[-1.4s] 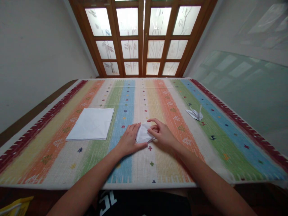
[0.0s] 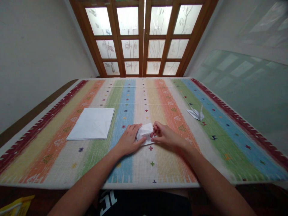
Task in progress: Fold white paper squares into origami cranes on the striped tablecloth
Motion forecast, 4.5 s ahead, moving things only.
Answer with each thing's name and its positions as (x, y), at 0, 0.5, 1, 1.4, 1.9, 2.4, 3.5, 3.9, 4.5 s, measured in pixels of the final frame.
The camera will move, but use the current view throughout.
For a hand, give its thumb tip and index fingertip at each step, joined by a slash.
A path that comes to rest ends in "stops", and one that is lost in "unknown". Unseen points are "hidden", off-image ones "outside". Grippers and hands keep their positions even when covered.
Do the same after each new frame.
left hand: (145, 137)/(143, 126) (145, 137)/(143, 127) (145, 137)/(144, 129) (144, 136)/(143, 129) (140, 137)/(143, 129) (135, 136)/(143, 128) (138, 133)/(135, 133) (143, 138)/(144, 138) (144, 139)/(142, 142)
right hand: (152, 140)/(153, 132) (147, 149)/(146, 146) (145, 138)/(146, 139) (146, 140)/(145, 136) (147, 135)/(147, 131) (153, 133)/(144, 136) (150, 135)/(146, 136) (150, 133)/(145, 133) (152, 130)/(148, 129)

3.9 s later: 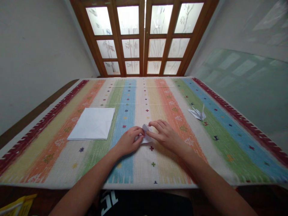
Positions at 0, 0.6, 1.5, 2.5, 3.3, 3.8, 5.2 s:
partly folded white origami paper: (146, 134) (147, 132) (144, 134) (142, 138) (142, 138) (144, 136) (146, 143)
left hand: (143, 138)/(145, 138) (144, 140)/(143, 142) (142, 140)/(147, 137) (141, 136)/(141, 132) (142, 136)/(140, 135) (139, 139)/(141, 138) (143, 141)/(142, 139)
right hand: (151, 133)/(146, 133) (152, 130)/(149, 129) (152, 137)/(142, 128) (147, 137)/(143, 130) (147, 136)/(143, 131) (148, 136)/(146, 125) (146, 136)/(146, 137)

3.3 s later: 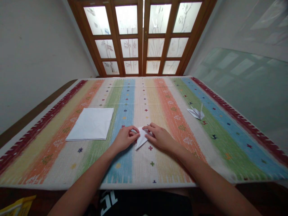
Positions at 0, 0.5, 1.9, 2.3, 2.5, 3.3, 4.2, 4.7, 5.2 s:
partly folded white origami paper: (141, 137) (143, 136) (145, 142) (146, 144) (146, 145) (147, 139) (149, 136) (150, 134) (149, 126)
right hand: (146, 135)/(142, 131) (147, 135)/(145, 125) (145, 136)/(145, 136) (147, 138)/(147, 139) (148, 140)/(148, 141) (148, 134)/(147, 134) (150, 129)/(151, 126) (151, 125)/(154, 124) (150, 128)/(154, 118)

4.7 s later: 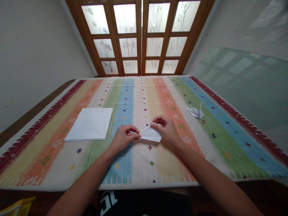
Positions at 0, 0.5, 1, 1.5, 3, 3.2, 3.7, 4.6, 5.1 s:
partly folded white origami paper: (149, 134) (148, 125) (143, 133) (143, 132) (140, 130) (141, 132) (143, 131) stops
left hand: (141, 136)/(138, 134) (139, 132)/(137, 129) (137, 130)/(143, 128) (138, 130)/(138, 126) (139, 129)/(138, 132) (139, 129)/(136, 120) (141, 134)/(139, 127) (140, 139)/(142, 136) (139, 135)/(141, 135)
right hand: (150, 125)/(153, 123) (150, 128)/(153, 117) (148, 133)/(149, 131) (148, 139)/(145, 128) (150, 131)/(142, 128) (149, 132)/(142, 128) (148, 126)/(146, 126) (150, 134)/(144, 133) (148, 139)/(144, 134)

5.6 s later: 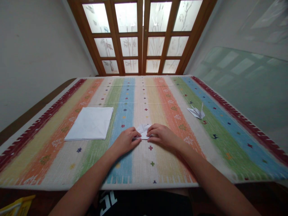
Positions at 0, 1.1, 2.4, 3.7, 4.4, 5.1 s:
partly folded white origami paper: (143, 132) (142, 132) (142, 135) (143, 134) (145, 137) (145, 135)
left hand: (141, 139)/(141, 139) (137, 134)/(138, 136) (135, 135)/(138, 137) (138, 136)/(137, 136) stops
right hand: (148, 139)/(146, 139) (148, 133)/(142, 132) (147, 135)/(145, 136) (146, 135)/(145, 129) (147, 142)/(144, 134) (150, 133)/(149, 137)

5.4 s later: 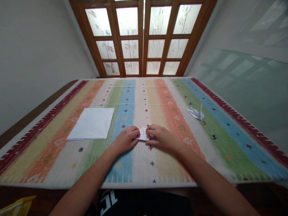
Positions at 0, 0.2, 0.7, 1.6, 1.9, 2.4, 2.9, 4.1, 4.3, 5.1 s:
left hand: (136, 139)/(139, 139) (139, 142)/(139, 141) (139, 138)/(139, 137) (136, 135)/(138, 137) (136, 135)/(138, 137) (137, 133)/(140, 135) (138, 132)/(140, 130) (135, 135)/(139, 135) (134, 135)/(138, 136) (131, 136)/(135, 137)
right hand: (147, 142)/(149, 140) (146, 142)/(149, 142) (146, 136)/(146, 136) (147, 136)/(143, 133) (147, 136)/(145, 134) (147, 136)/(144, 135) (147, 136)/(143, 132) (146, 136)/(142, 135) stops

